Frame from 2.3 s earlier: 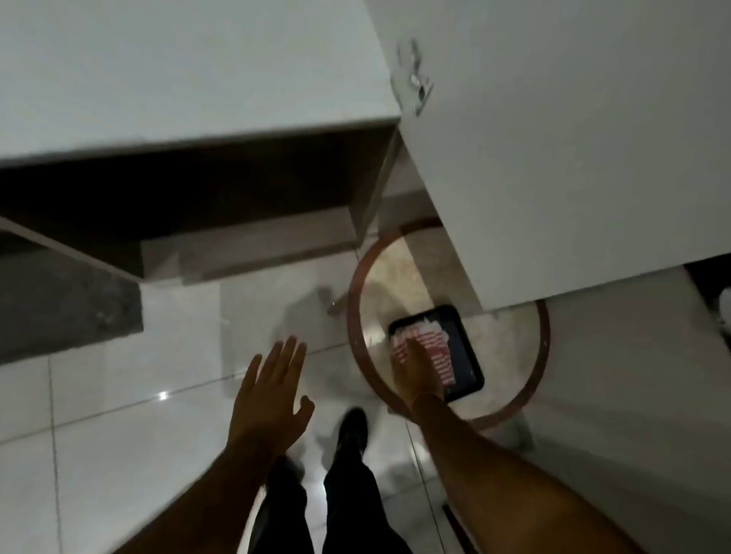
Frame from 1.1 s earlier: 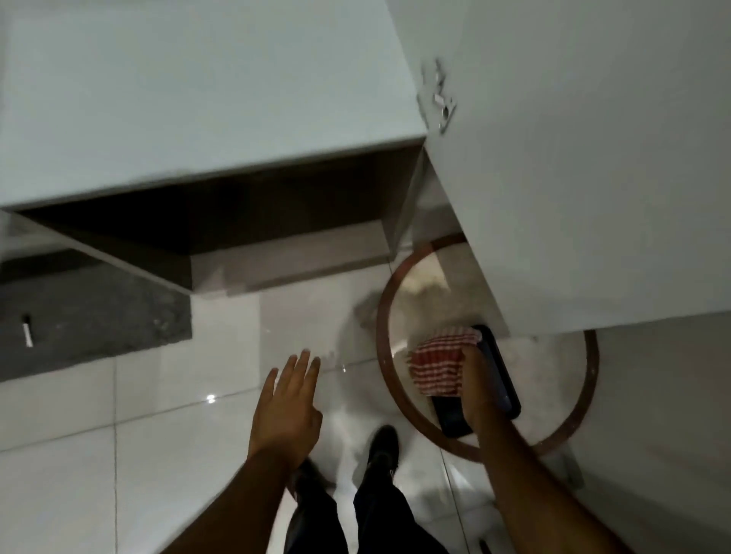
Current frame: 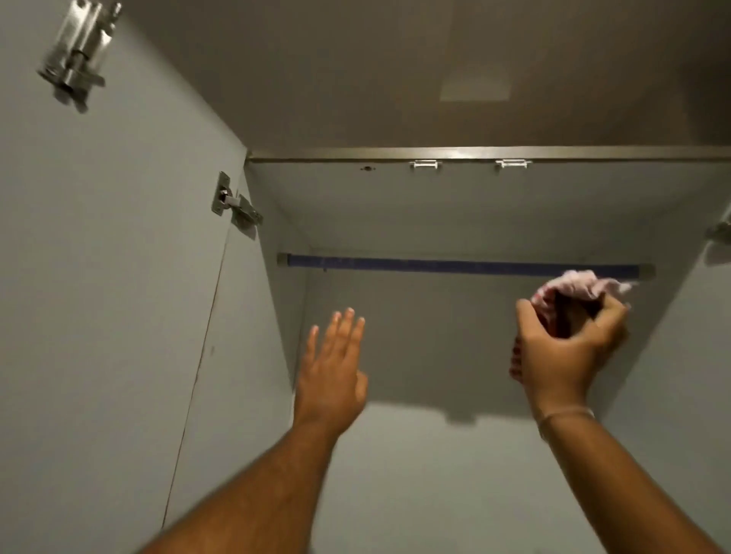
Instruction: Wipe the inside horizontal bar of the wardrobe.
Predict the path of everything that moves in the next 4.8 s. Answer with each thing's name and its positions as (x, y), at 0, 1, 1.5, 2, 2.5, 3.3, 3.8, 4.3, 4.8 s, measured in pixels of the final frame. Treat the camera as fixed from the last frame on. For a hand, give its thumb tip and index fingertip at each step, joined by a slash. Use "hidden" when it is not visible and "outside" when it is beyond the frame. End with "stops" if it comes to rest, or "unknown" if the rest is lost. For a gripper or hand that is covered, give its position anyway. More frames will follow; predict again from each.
red and white striped rag: (568, 306) (367, 278) (319, 259) (394, 276) (533, 279) (616, 273) (564, 364) (515, 487) outside
left hand: (354, 376)/(353, 319) (304, 285)/(292, 240) (300, 286)/(293, 244) (365, 300)/(359, 255) (387, 293)/(387, 256) (391, 302)/(387, 256) (404, 295)/(390, 254) (410, 493)/(409, 443) outside
right hand: (525, 312)/(564, 293) (359, 277)/(359, 248) (288, 271)/(293, 248) (386, 273)/(393, 257) (518, 275)/(526, 258) (611, 293)/(610, 258) (569, 360)/(568, 351) (548, 462)/(507, 459) outside

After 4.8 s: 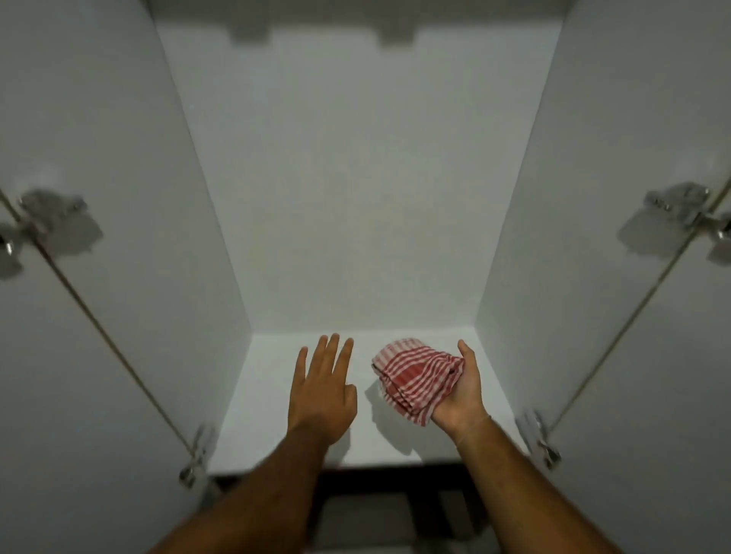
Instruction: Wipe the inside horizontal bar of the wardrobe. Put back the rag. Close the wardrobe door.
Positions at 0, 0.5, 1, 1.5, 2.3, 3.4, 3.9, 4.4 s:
red and white striped rag: (416, 379) outside outside outside hidden hidden hidden hidden
right wardrobe door: (662, 423) (662, 423) (662, 423) (662, 423) (662, 423) (662, 423) outside outside
left hand: (351, 379)/(345, 334) outside outside outside (263, 116)/outside unknown
right hand: (455, 345)/(413, 356) outside outside outside (456, 18)/outside unknown

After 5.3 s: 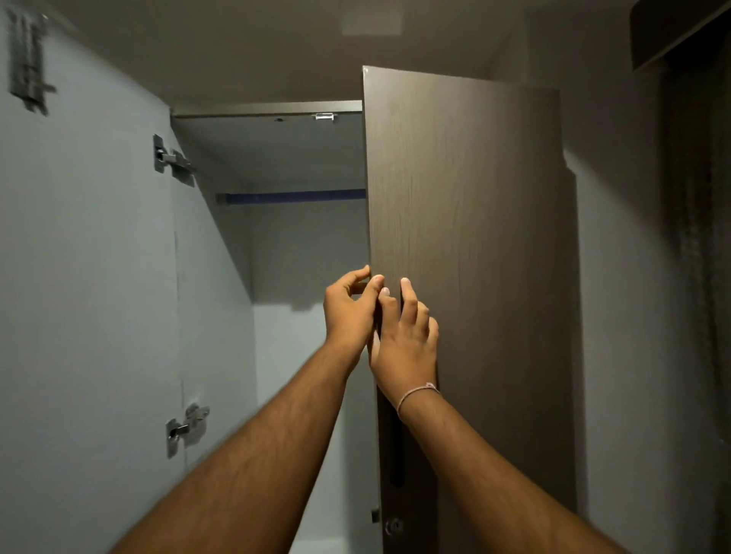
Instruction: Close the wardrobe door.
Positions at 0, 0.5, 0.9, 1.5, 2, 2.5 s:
right wardrobe door: (474, 314) (445, 352) stops
left wardrobe door: (86, 297) (86, 297) (0, 334) (163, 392) (260, 334) (263, 328)
left hand: (377, 280)/(369, 271) (3, 268)/outside outside (186, 304)/(146, 262) (356, 331)/(346, 303) (362, 349)/(358, 315)
right hand: (374, 330)/(386, 290) (166, 353)/(198, 294) outside (164, 434)/(204, 357) (349, 372)/(365, 326) (363, 360)/(378, 316)

